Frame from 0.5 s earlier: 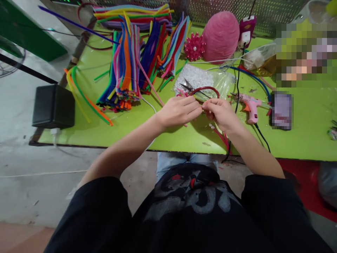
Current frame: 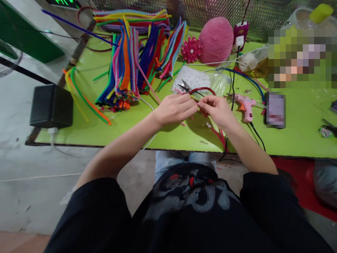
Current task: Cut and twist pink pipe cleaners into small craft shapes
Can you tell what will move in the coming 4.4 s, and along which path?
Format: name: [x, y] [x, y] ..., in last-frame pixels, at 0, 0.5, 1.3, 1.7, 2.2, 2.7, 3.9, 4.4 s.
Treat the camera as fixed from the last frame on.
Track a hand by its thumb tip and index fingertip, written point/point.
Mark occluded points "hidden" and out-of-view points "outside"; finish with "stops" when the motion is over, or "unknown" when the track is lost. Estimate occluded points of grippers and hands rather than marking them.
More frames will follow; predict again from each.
short folded pink pipe cleaner: [196, 103] [203, 103] [184, 95] [192, 101] [193, 106] [194, 104] [196, 103] [194, 110]
left hand: [196, 109]/[191, 110] [200, 107]/[195, 109] [187, 97]/[189, 97] [196, 104]/[194, 105] [202, 110]/[195, 111] [200, 108]/[198, 108] [201, 106]/[198, 106] [201, 114]/[198, 114]
right hand: [194, 105]/[200, 108] [200, 102]/[206, 106] [279, 79]/[298, 76] [274, 78]/[277, 72] [199, 108]/[203, 116] [200, 106]/[204, 117] [199, 109]/[198, 111] [199, 113]/[201, 120]

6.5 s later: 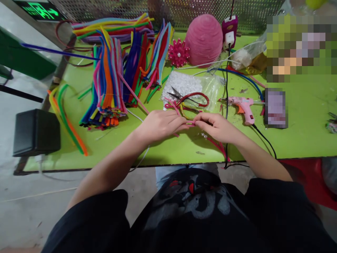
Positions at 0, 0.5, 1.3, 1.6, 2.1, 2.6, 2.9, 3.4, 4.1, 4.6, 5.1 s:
short folded pink pipe cleaner: [190, 123] [189, 127] [191, 127] [193, 126] [194, 125] [192, 124] [191, 124] [196, 112] [193, 117] [198, 106] [191, 125]
left hand: [188, 129]/[184, 124] [193, 130]/[180, 127] [192, 129]/[183, 130] [192, 127]/[185, 128] [192, 127]/[186, 128] [187, 128]/[180, 128] [185, 125]/[181, 131] [186, 121]/[185, 108] [186, 120]/[187, 118] [178, 109]/[177, 108] [192, 121]/[192, 117]
right hand: [194, 123]/[193, 127] [191, 126]/[193, 131] [193, 128]/[196, 132] [192, 126]/[197, 132] [194, 126]/[200, 133] [198, 123]/[202, 130] [199, 123]/[201, 130] [206, 114]/[210, 121] [203, 117]/[205, 123] [207, 110]/[209, 119] [191, 125]/[191, 130]

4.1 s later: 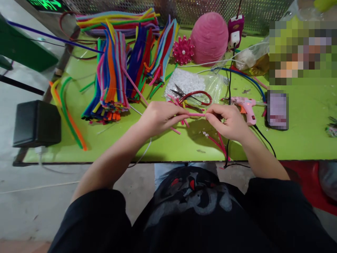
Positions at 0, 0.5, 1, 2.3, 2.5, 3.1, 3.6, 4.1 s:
short folded pink pipe cleaner: [196, 115] [201, 104] [193, 122] [194, 117] [193, 114] [191, 112] [189, 116] [193, 124]
left hand: [189, 117]/[189, 115] [181, 106]/[180, 105] [195, 119]/[194, 115] [197, 115]/[189, 116] [195, 112]/[186, 115] [190, 107]/[186, 111] [194, 105]/[180, 115] [199, 119]/[188, 126]
right hand: [206, 115]/[207, 122] [210, 108]/[211, 118] [194, 123]/[193, 128] [194, 120]/[196, 125] [196, 118]/[200, 121] [194, 119]/[198, 122] [196, 122]/[201, 125] [197, 129]/[202, 130]

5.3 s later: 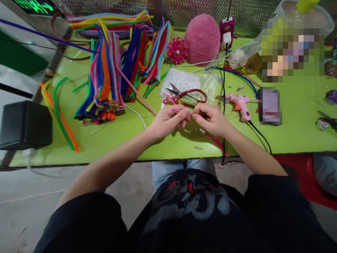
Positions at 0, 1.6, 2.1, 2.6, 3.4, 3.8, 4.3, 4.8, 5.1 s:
short folded pink pipe cleaner: [182, 112] [185, 120] [171, 103] [175, 105] [186, 117] [186, 119] [192, 121] [192, 120] [194, 122]
left hand: [196, 110]/[188, 123] [193, 123]/[188, 126] [180, 112]/[173, 118] [182, 105]/[181, 110] [189, 119]/[187, 118] [191, 122]/[187, 122] [189, 122]/[188, 124] [193, 122]/[185, 123] [190, 125]/[185, 125]

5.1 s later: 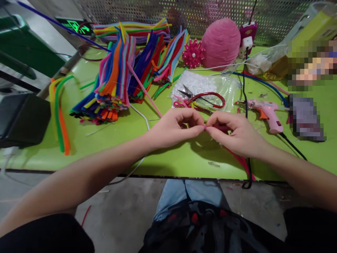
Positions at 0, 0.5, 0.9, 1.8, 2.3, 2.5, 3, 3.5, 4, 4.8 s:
short folded pink pipe cleaner: [213, 128] [216, 126] [213, 127] [213, 125] [217, 124] [216, 125] [216, 124] [214, 118] [214, 118] [208, 124]
left hand: [209, 131]/[200, 131] [207, 126]/[198, 128] [203, 130]/[200, 131] [205, 126]/[203, 127] [203, 130]/[201, 133] [201, 131]/[198, 133] [200, 129]/[195, 132] [200, 129]/[195, 135] [205, 126]/[195, 134] [207, 132]/[202, 134]
right hand: [205, 130]/[209, 135] [205, 127]/[214, 133] [205, 128]/[210, 133] [209, 127]/[211, 130] [205, 129]/[210, 131] [205, 129]/[210, 132] [203, 131]/[208, 131] [200, 125]/[207, 126] [198, 122]/[210, 127] [207, 111]/[216, 120]

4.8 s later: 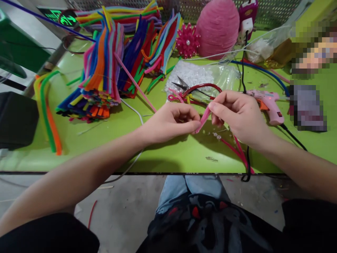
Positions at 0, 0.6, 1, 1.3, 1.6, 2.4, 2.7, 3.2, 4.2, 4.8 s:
short folded pink pipe cleaner: [204, 118] [191, 109] [191, 113] [191, 113] [199, 115] [200, 124] [201, 124] [199, 118] [201, 128] [199, 130]
left hand: [202, 126]/[198, 129] [197, 118]/[196, 120] [201, 117]/[195, 121] [199, 117]/[195, 118] [200, 118]/[192, 122] [194, 124]/[194, 128] [197, 125]/[195, 129] [198, 122]/[193, 126] [199, 130]/[199, 132] [196, 135]/[196, 136]
right hand: [202, 103]/[212, 113] [198, 120]/[203, 124] [204, 116]/[206, 122] [202, 120]/[205, 121] [202, 118]/[207, 120] [202, 127]/[206, 129] [201, 127]/[207, 129] [203, 122]/[206, 126] [209, 129]/[210, 136] [205, 133]/[204, 136]

